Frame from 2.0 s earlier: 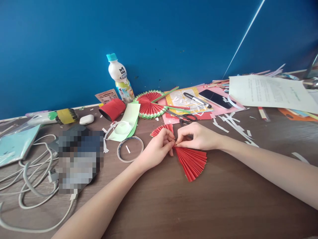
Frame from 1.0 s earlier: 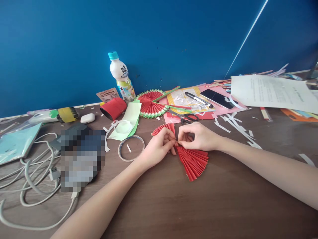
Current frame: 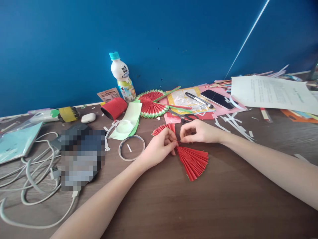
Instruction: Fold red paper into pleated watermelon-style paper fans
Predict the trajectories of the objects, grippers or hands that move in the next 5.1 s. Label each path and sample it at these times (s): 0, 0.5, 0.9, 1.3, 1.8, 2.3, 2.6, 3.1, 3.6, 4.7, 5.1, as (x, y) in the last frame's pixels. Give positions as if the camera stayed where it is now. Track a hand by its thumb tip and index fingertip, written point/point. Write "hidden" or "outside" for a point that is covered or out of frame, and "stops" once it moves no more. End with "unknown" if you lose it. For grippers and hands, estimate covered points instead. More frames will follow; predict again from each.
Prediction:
left hand: (178, 144)/(175, 142) (177, 144)/(174, 142) (180, 142)/(174, 141) (177, 143)/(176, 136) (177, 145)/(177, 138) (177, 145)/(178, 139) (177, 145)/(174, 139) stops
right hand: (181, 142)/(184, 142) (178, 143)/(180, 147) (175, 144)/(177, 144) (173, 144)/(181, 135) (174, 143)/(177, 136) (176, 140)/(177, 136) (181, 139)/(181, 137) (179, 144)/(182, 144) (178, 134)/(180, 137) (177, 146)/(179, 140) (177, 147)/(179, 140)

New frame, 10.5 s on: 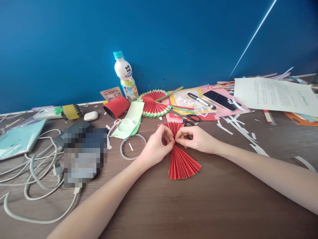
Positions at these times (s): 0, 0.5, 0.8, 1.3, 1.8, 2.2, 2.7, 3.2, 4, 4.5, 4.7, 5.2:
left hand: (173, 143)/(171, 138) (172, 142)/(170, 138) (170, 144)/(169, 138) (168, 146)/(169, 140) (170, 143)/(169, 139) (170, 144)/(171, 142) (170, 145)/(173, 144) (172, 147)/(173, 146) (173, 144)/(173, 148) stops
right hand: (178, 141)/(178, 143) (182, 144)/(182, 145) (185, 145)/(184, 146) (182, 142)/(183, 145) (178, 144)/(183, 146) (181, 147)/(186, 147) (182, 147)/(188, 147) (181, 144)/(181, 145) (177, 146)/(180, 147) (179, 148)/(178, 145) (179, 145)/(179, 147) (181, 146)/(180, 148)

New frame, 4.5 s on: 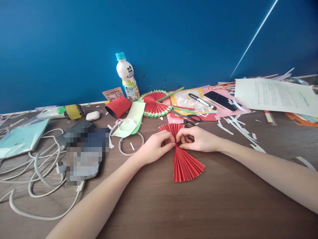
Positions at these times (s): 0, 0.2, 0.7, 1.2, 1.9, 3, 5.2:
red pleated paper bundle tied at the middle: (176, 145) (176, 145) (176, 145) (176, 145) (175, 142) (176, 143) (168, 140)
black-handled scissors: (187, 119) (187, 119) (187, 119) (187, 119) (187, 119) (187, 119) (203, 131)
left hand: (174, 144)/(174, 146) (174, 144)/(174, 146) (172, 144)/(172, 147) (172, 144)/(171, 147) (174, 140)/(174, 143) (174, 142)/(174, 145) (169, 136)/(169, 138)
right hand: (180, 147)/(179, 144) (180, 145)/(179, 146) (181, 146)/(181, 147) (182, 146)/(181, 148) (180, 142)/(178, 145) (180, 145)/(183, 146) (205, 135)/(197, 130)

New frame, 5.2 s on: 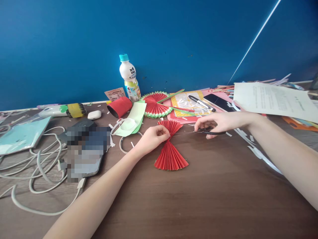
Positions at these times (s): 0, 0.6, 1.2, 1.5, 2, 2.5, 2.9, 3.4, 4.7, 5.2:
black-handled scissors: (203, 131) (191, 137) (190, 137) (190, 138) (189, 139) (189, 138) (188, 139) (188, 140) (197, 114) (197, 112)
left hand: (169, 136)/(169, 138) (170, 135)/(169, 138) (170, 136)/(170, 139) (170, 136)/(171, 139) (170, 136)/(171, 138) (171, 136)/(171, 139) (172, 136)/(172, 139) (172, 136)/(173, 139) (166, 125)/(163, 128) (192, 123)/(188, 124)
right hand: (204, 135)/(196, 131) (197, 144)/(191, 138) (194, 144)/(189, 140) (194, 147)/(189, 142) (194, 147)/(188, 143) (193, 146)/(188, 143) (192, 147)/(187, 143) (190, 147)/(184, 147) (202, 116)/(198, 109) (198, 109)/(194, 111)

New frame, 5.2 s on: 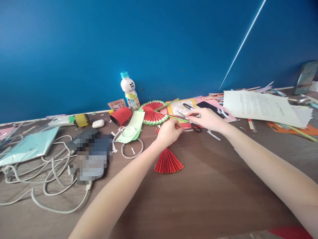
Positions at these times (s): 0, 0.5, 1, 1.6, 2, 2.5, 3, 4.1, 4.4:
red pleated paper bundle tied at the middle: (166, 149) (166, 149) (165, 147) (160, 139) (161, 139) (161, 141) (162, 154) (162, 152) (161, 151)
left hand: (184, 130)/(181, 131) (163, 121)/(168, 124) (170, 148)/(160, 153) (158, 141)/(159, 146) (157, 140)/(158, 145) (158, 142)/(158, 147) (159, 156)/(158, 161) (164, 151)/(161, 157) (164, 150)/(160, 155)
right hand: (189, 118)/(187, 119) (186, 120)/(181, 122) (168, 144)/(165, 145) (161, 141)/(164, 143) (165, 139)/(167, 142) (165, 143)/(165, 146) (172, 158)/(169, 160) (168, 145)/(167, 154) (168, 142)/(165, 150)

